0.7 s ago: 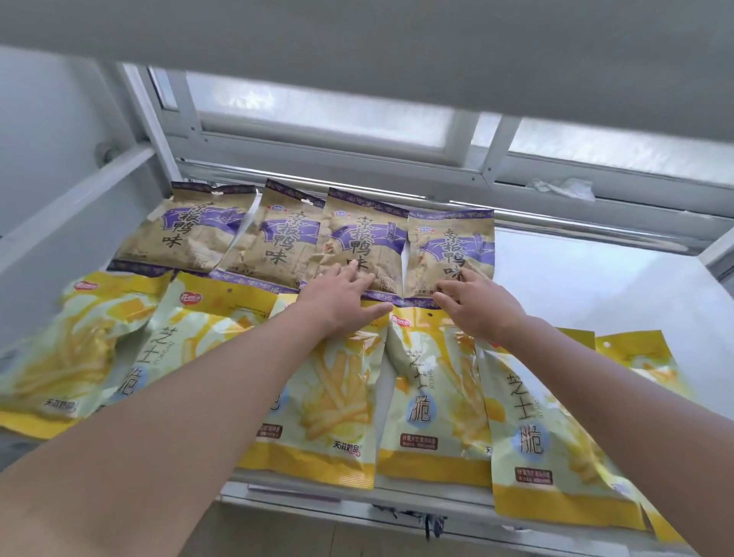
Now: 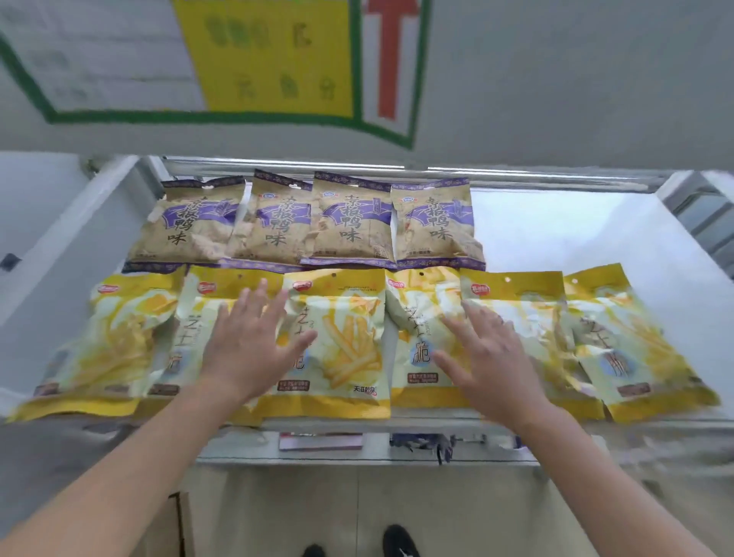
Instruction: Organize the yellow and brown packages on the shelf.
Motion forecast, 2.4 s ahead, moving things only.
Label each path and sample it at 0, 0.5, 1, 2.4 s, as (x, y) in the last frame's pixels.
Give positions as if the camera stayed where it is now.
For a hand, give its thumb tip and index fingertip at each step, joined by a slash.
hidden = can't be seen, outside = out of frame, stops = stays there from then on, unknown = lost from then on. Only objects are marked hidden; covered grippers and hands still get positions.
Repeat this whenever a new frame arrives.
left hand: (313, 329)/(284, 285) (400, 349)/(376, 291) (483, 356)/(455, 303) (153, 366)/(119, 319)
right hand: (436, 351)/(442, 315) (454, 339)/(467, 302) (510, 328)/(518, 297) (257, 370)/(280, 321)

